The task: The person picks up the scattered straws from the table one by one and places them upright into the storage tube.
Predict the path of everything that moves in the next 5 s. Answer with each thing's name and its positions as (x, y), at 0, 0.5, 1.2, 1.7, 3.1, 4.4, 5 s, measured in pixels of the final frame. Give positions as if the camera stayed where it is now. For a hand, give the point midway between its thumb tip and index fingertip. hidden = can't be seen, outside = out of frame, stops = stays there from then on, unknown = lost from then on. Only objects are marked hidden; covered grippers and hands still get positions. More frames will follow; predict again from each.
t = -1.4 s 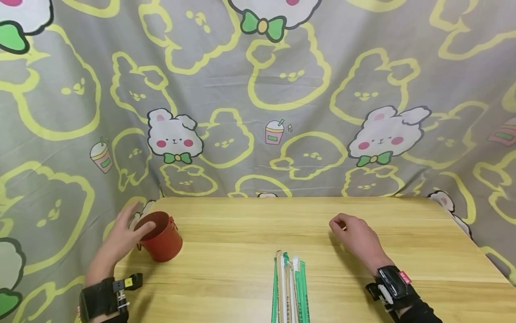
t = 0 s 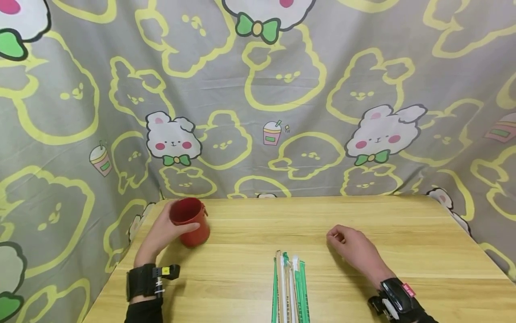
small red bucket: (190, 222) (251, 206) (296, 208) stops
green wrapped straw: (305, 293) (305, 293) (305, 293) (304, 301) (302, 299) (321, 269) (316, 229)
left hand: (196, 213) (261, 197) (305, 200) (306, 203) (298, 200) (276, 241) (283, 275)
right hand: (333, 241) (322, 254) (307, 281) (300, 283) (300, 281) (320, 224) (327, 193)

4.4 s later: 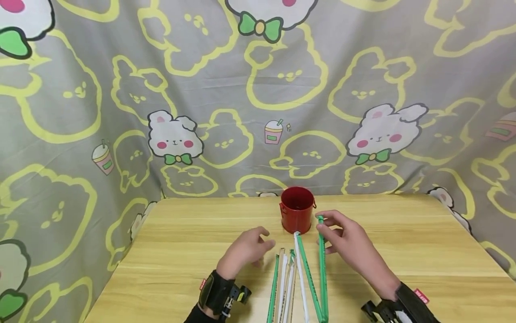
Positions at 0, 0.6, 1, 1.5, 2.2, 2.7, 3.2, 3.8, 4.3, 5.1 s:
green wrapped straw: (323, 267) (317, 227) (317, 203) (322, 181) (316, 193) stops
tan wrapped straw: (278, 286) (278, 286) (276, 284) (275, 284) (274, 280) (273, 280) (274, 279) (274, 280) (273, 279) (274, 225)
left hand: (278, 240) (285, 273) (283, 269) (285, 264) (281, 263) (274, 254) (278, 254) (277, 254) (281, 249) (268, 194)
right hand: (322, 222) (329, 191) (338, 177) (351, 169) (333, 182) (322, 190) (327, 204) (317, 227) (310, 233) (311, 241)

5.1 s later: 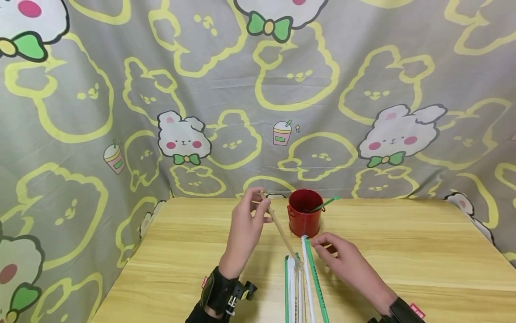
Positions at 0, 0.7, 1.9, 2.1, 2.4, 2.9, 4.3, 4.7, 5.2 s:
tan wrapped straw: (281, 229) (282, 193) (293, 207) stops
green wrapped straw: (318, 282) (318, 282) (318, 282) (317, 281) (319, 281) (321, 277) (342, 207) (355, 196) (330, 200)
left hand: (275, 197) (270, 181) (291, 204) (284, 206) (284, 225) (285, 239) (293, 255) (298, 262) (300, 267)
right hand: (319, 246) (323, 251) (317, 258) (316, 261) (320, 262) (322, 258) (357, 198) (370, 192) (338, 199)

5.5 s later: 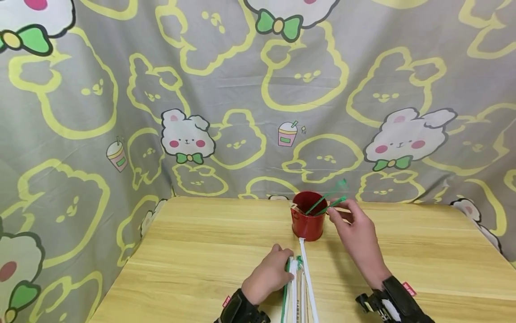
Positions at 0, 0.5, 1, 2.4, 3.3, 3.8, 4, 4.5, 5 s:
green wrapped straw: (285, 292) (283, 292) (284, 291) (292, 284) (274, 285) (278, 274) (290, 264) (291, 233) (287, 208)
white wrapped straw: (293, 293) (293, 293) (293, 293) (298, 284) (301, 280) (305, 285) (307, 286) (315, 281) (315, 281)
left hand: (300, 268) (294, 268) (294, 265) (300, 250) (304, 245) (297, 228) (298, 219) (284, 201) (273, 196)
right hand: (336, 208) (334, 214) (332, 228) (323, 241) (309, 248) (312, 252) (314, 254) (320, 254) (326, 259)

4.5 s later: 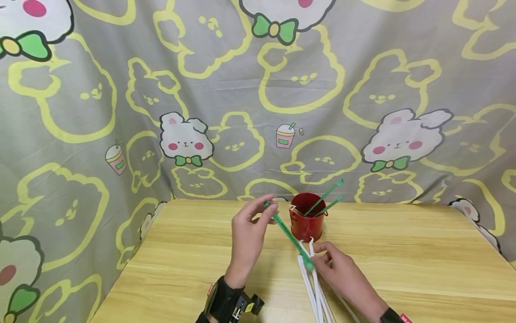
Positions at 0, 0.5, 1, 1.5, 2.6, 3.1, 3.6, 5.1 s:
green wrapped straw: (289, 234) (284, 209) (279, 204) (286, 208) (291, 208) stops
white wrapped straw: hidden hidden hidden hidden (308, 298) (310, 296) (314, 288) (337, 226)
left hand: (281, 202) (270, 198) (271, 200) (280, 201) (283, 223) (287, 237) (291, 246) (295, 253)
right hand: (319, 256) (324, 261) (323, 264) (319, 265) (308, 276) (310, 276) (311, 264) (357, 204)

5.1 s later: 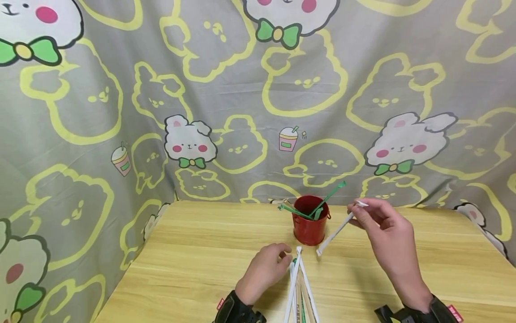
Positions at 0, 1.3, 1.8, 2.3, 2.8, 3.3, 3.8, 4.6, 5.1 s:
white wrapped straw: (339, 229) (336, 207) (324, 215) stops
white wrapped straw: (293, 285) (292, 289) (291, 290) (286, 288) (283, 288) (288, 279) (283, 261) (278, 217) (279, 210)
left hand: (298, 256) (307, 265) (306, 263) (301, 260) (299, 260) (306, 252) (295, 228) (276, 201) (280, 204)
right hand: (360, 206) (353, 199) (336, 210) (339, 213) (337, 221) (332, 231) (331, 251) (326, 264) (324, 265)

